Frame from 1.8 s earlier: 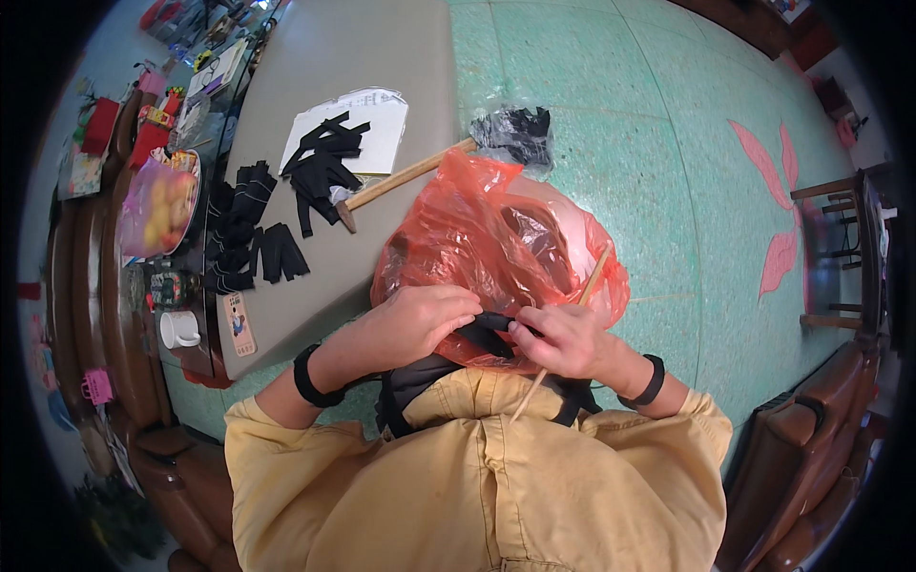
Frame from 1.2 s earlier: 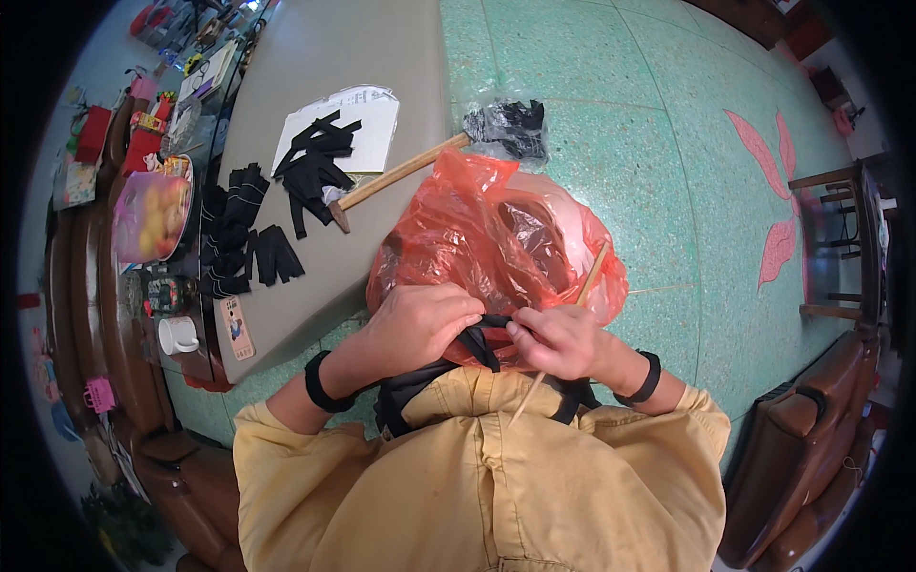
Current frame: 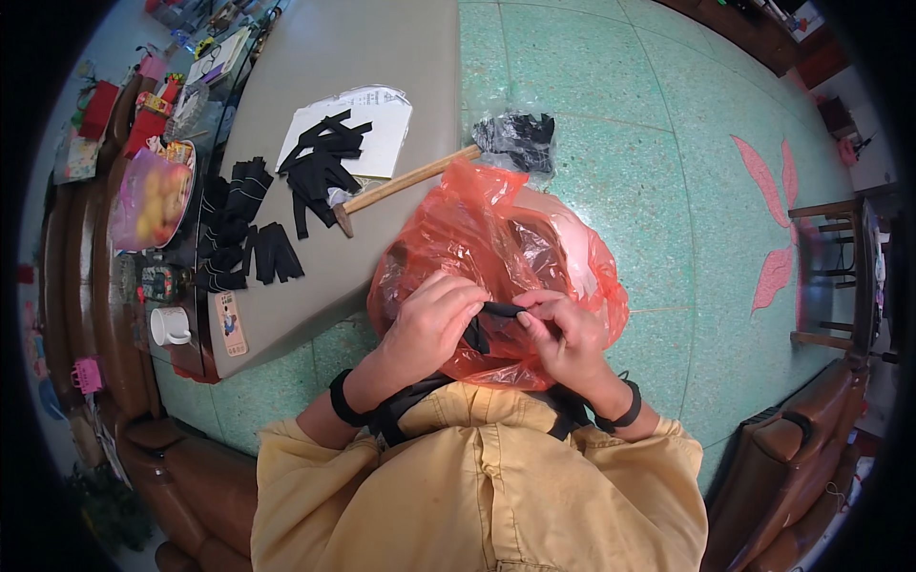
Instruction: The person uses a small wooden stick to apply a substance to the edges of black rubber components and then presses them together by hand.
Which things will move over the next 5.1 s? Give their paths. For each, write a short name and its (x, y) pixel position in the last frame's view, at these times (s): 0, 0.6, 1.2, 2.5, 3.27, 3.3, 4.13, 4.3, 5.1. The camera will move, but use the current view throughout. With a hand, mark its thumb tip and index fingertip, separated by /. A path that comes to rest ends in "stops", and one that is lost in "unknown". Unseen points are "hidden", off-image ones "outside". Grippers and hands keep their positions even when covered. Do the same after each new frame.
black V-shaped rubber piece: (495, 312) (496, 318) (496, 317) (498, 302) (501, 277) (501, 277) (499, 271) (500, 272) (488, 250)
thin wooden stick: hidden hidden hidden hidden (575, 276) (577, 276) (558, 288) (564, 288) (539, 267)
left hand: (478, 306)/(484, 299) (485, 312)/(491, 305) (498, 305)/(495, 304) (495, 292)/(498, 292) (482, 295)/(481, 297) (482, 295)/(480, 296) (478, 289)/(480, 286) (482, 291)/(483, 288) (473, 266)/(468, 254)
right hand: (523, 320)/(531, 319) (517, 318)/(523, 321) (521, 307)/(526, 306) (514, 300)/(517, 296) (540, 266)/(528, 273) (544, 264)/(529, 272) (525, 290)/(532, 296) (533, 284)/(534, 288) (506, 272)/(517, 241)

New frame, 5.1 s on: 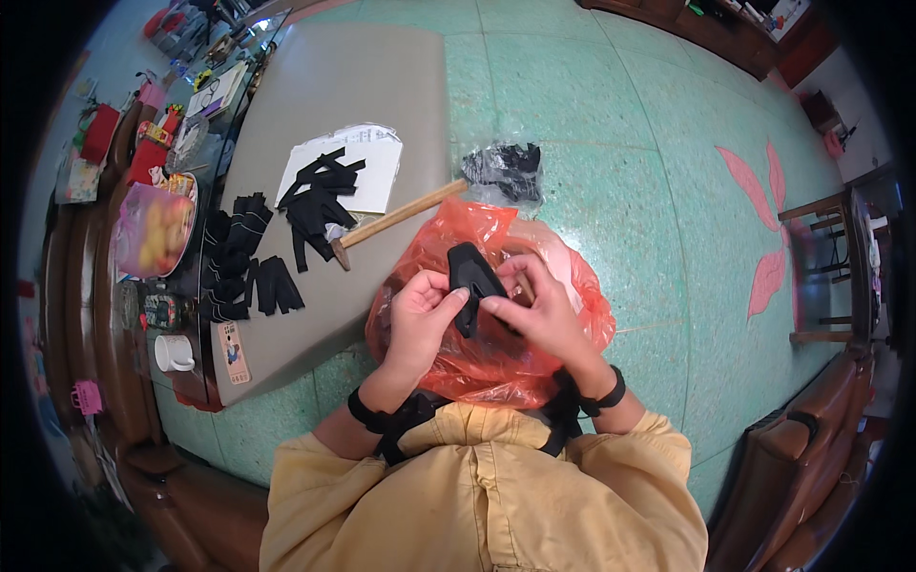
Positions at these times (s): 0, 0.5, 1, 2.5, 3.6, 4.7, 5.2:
black V-shaped rubber piece: (475, 279) (479, 305) (479, 300) (489, 300) (479, 304) (475, 308) (457, 286)
thin wooden stick: (524, 292) (527, 294) (529, 296) (517, 286) (515, 295) (500, 293) (500, 278)
left hand: (461, 294)/(457, 283) (466, 315)/(470, 297) (466, 291)/(471, 287) (481, 301)/(470, 290) (474, 298)/(479, 300) (482, 312)/(487, 312) (457, 284)/(462, 288)
right hand: (493, 298)/(502, 269) (497, 319)/(492, 307) (491, 307)/(487, 304) (495, 296)/(509, 286) (492, 319)/(494, 319) (492, 321)/(496, 330) (487, 308)/(479, 314)

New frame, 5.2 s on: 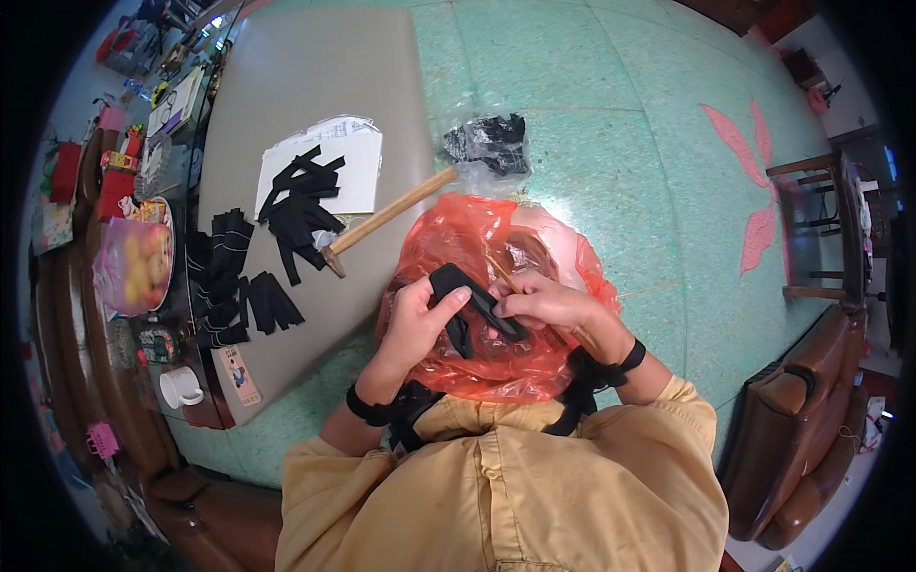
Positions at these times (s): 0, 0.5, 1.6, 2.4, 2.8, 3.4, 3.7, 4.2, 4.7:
black V-shaped rubber piece: (464, 292) (442, 285) (472, 292) (469, 285) (469, 286) (456, 278) (457, 279) (459, 277) (495, 282)
thin wooden stick: (507, 279) (498, 276) (534, 276) (531, 275) (523, 277) (541, 278) (535, 282) (514, 293) (529, 251)
left hand: (463, 290)/(468, 292) (441, 277)/(445, 279) (476, 288)/(480, 290) (476, 288)/(482, 288) (483, 290)/(485, 290) (478, 291)/(478, 288) (479, 288)/(479, 289) (454, 255)/(461, 262) (474, 293)/(491, 296)
right hand: (497, 312)/(489, 317) (486, 302)/(481, 311) (505, 298)/(506, 293) (499, 304)/(510, 305) (500, 299)/(511, 301) (504, 311)/(504, 304) (505, 313)/(503, 311) (496, 310)/(501, 323) (499, 276)/(495, 278)

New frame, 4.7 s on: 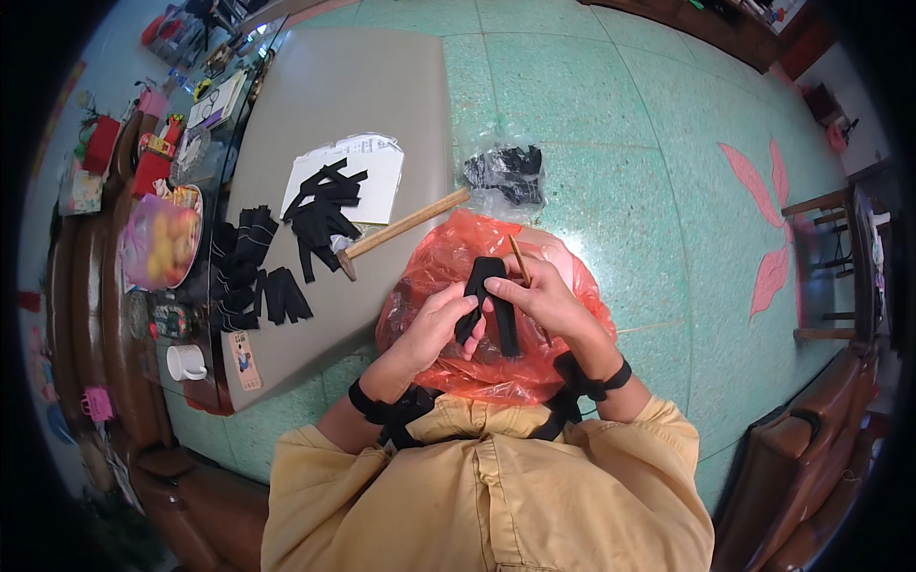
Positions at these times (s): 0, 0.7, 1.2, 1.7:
thin wooden stick: (521, 265) (535, 261) (509, 281) (531, 280)
left hand: (468, 299)/(483, 304) (468, 322)/(480, 298) (472, 294)/(468, 291) (477, 302)/(474, 300)

